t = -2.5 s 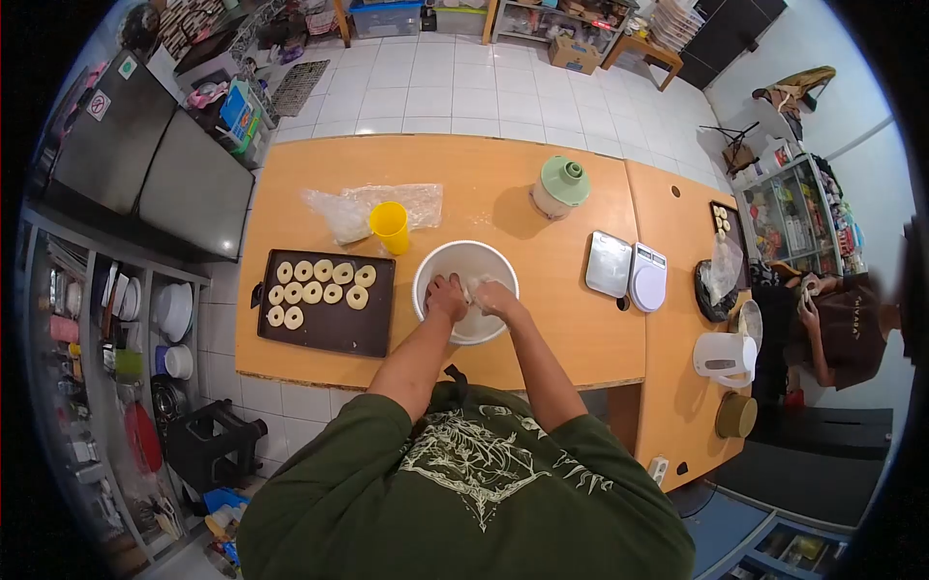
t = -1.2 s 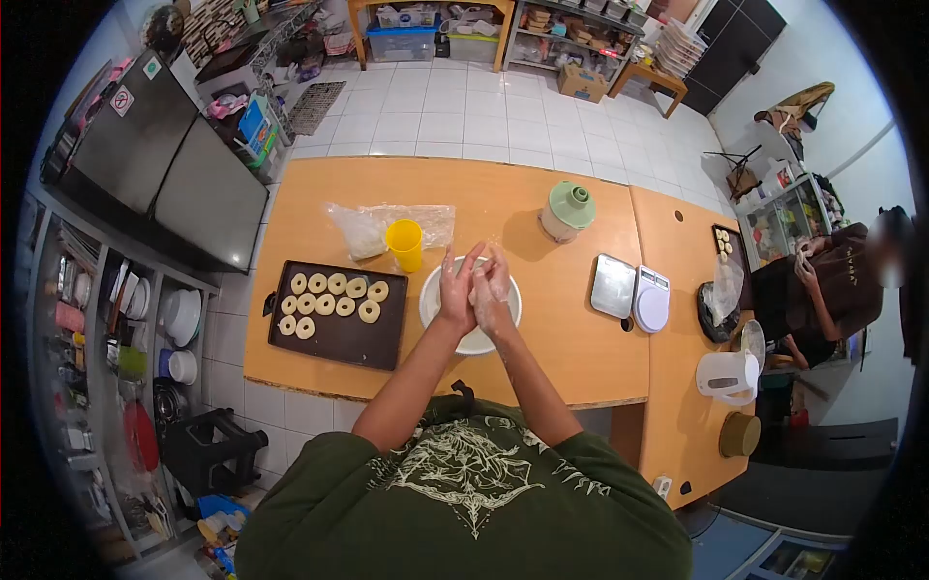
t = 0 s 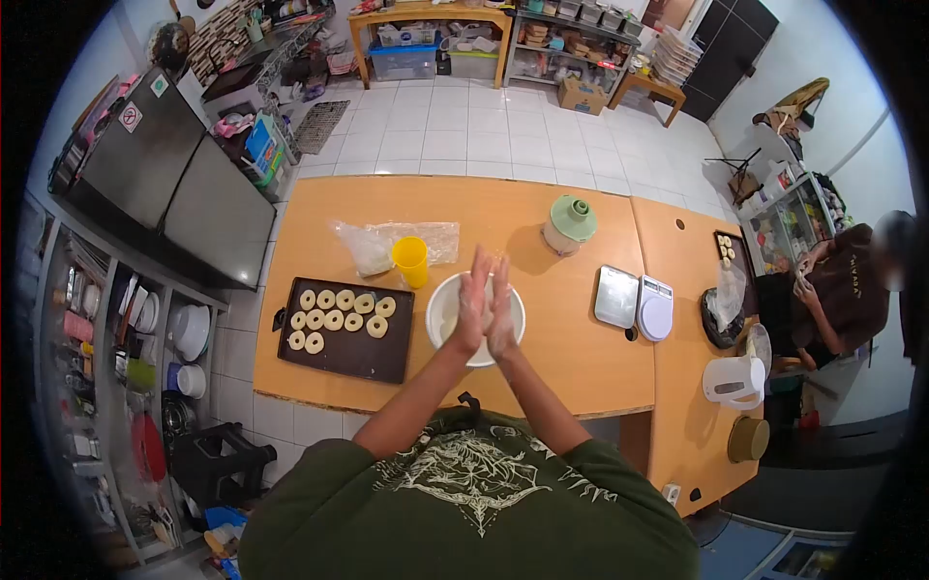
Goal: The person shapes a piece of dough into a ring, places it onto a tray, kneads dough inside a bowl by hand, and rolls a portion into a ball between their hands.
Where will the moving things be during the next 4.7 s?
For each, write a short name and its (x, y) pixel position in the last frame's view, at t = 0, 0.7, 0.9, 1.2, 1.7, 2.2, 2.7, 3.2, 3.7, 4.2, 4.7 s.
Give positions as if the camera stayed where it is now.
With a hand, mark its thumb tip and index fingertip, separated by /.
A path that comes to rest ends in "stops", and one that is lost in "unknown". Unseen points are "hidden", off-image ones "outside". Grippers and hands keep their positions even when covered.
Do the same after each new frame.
small dough ball: (488, 302) (483, 314) (481, 318) (479, 323) (479, 323) (479, 324) (479, 324) (480, 322) hidden hidden hidden
left hand: (455, 272)/(477, 247) (482, 296)/(493, 262) (498, 303)/(508, 255) (465, 272)/(475, 244) (465, 277)/(465, 249) (478, 273)/(480, 245) (446, 272)/(462, 251) (454, 286)/(473, 265) (467, 284)/(483, 269) (477, 300)/(494, 267) (480, 310)/(491, 280)
right hand: (514, 281)/(498, 257) (531, 283)/(516, 250) (523, 292)/(508, 257) (511, 296)/(483, 268) (495, 302)/(477, 276) (509, 292)/(486, 268) (491, 296)/(471, 269) (495, 301)/(478, 278) (498, 293)/(477, 279) (520, 288)/(497, 266) (519, 282)/(497, 265)

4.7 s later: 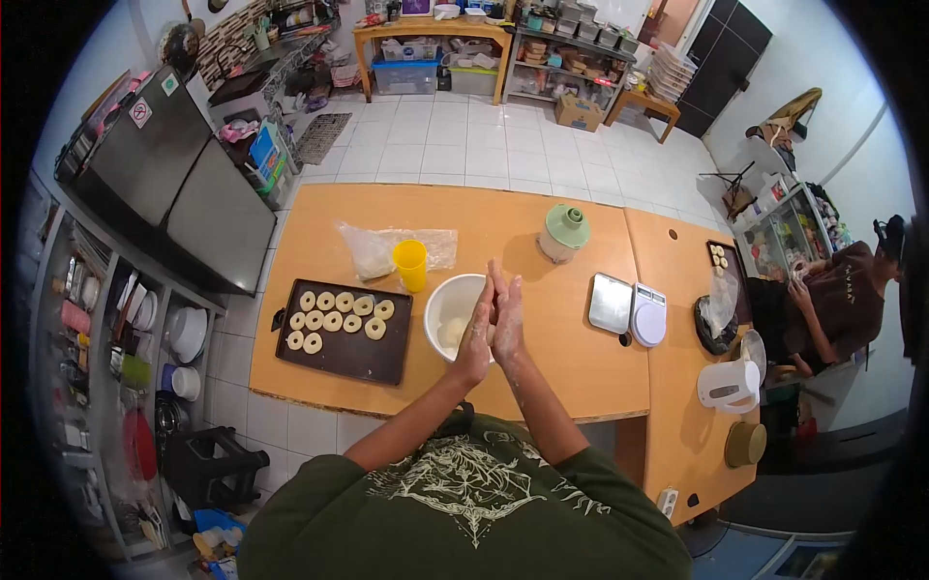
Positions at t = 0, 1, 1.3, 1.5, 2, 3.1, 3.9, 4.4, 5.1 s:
small dough ball: hidden hidden (483, 325) (480, 335) (485, 330) hidden (502, 327) (498, 335) (473, 334)
left hand: (478, 301)/(488, 276) (482, 305)/(490, 277) (459, 289)/(481, 271) (464, 295)/(478, 276) (467, 293)/(484, 278) (456, 272)/(474, 264) (495, 315)/(506, 284) (482, 311)/(494, 285) (451, 269)/(478, 263)
right hand: (515, 276)/(495, 262) (521, 275)/(500, 260) (497, 291)/(490, 278) (498, 283)/(489, 272) (508, 281)/(490, 266) (488, 312)/(476, 284) (543, 277)/(516, 253) (527, 280)/(506, 262) (484, 311)/(480, 280)

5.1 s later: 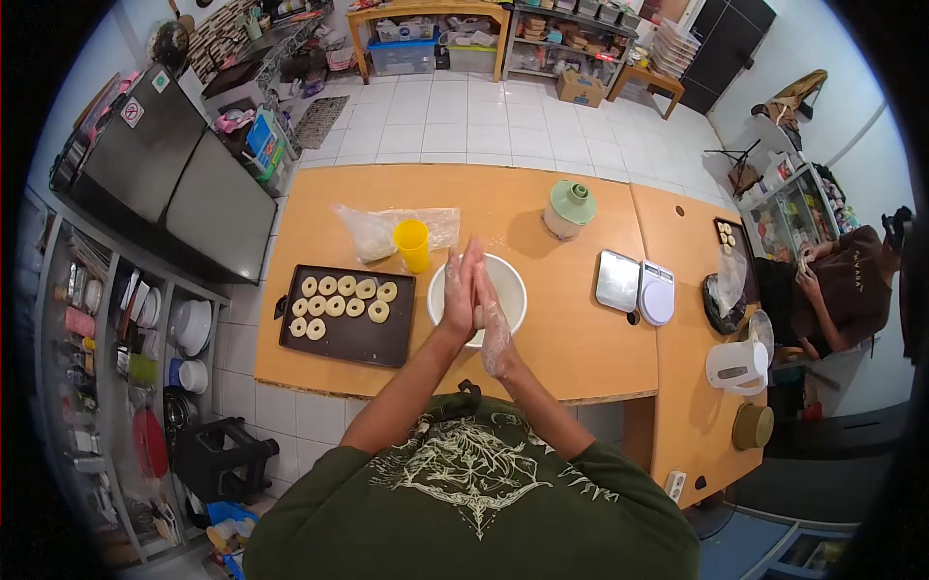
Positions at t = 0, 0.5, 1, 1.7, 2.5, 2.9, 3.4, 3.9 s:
small dough ball: (478, 316) (482, 314) (473, 311) (476, 308) (480, 305) (504, 312) (493, 311) (481, 309)
left hand: (453, 248)/(481, 242) (483, 268)/(472, 232) (477, 262)/(463, 228) (494, 289)/(500, 254) (455, 255)/(469, 236) (491, 284)/(501, 249) (475, 261)/(493, 227) (452, 260)/(499, 256)
right hand: (488, 292)/(483, 260) (511, 284)/(468, 277) (503, 287)/(471, 269) (528, 260)/(489, 256) (520, 256)/(494, 237) (542, 241)/(518, 228) (520, 259)/(508, 233) (530, 260)/(501, 225)

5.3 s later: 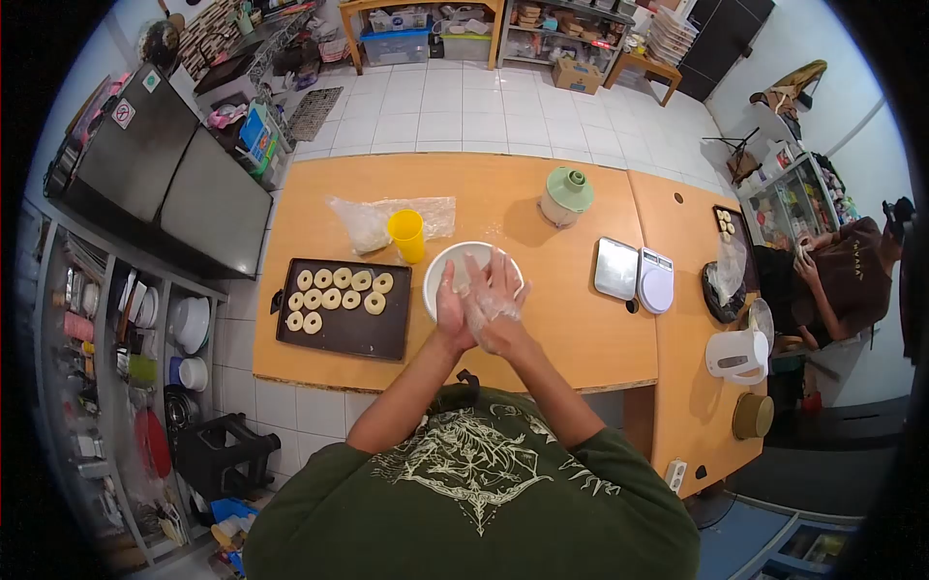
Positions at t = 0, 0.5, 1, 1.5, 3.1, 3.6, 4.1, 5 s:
left hand: (454, 261)/(502, 250) (448, 269)/(502, 255) (446, 267)/(498, 260) (441, 267)/(482, 251) (446, 262)/(486, 244) (440, 252)/(478, 228) (452, 263)/(481, 239) (446, 256)/(500, 247)

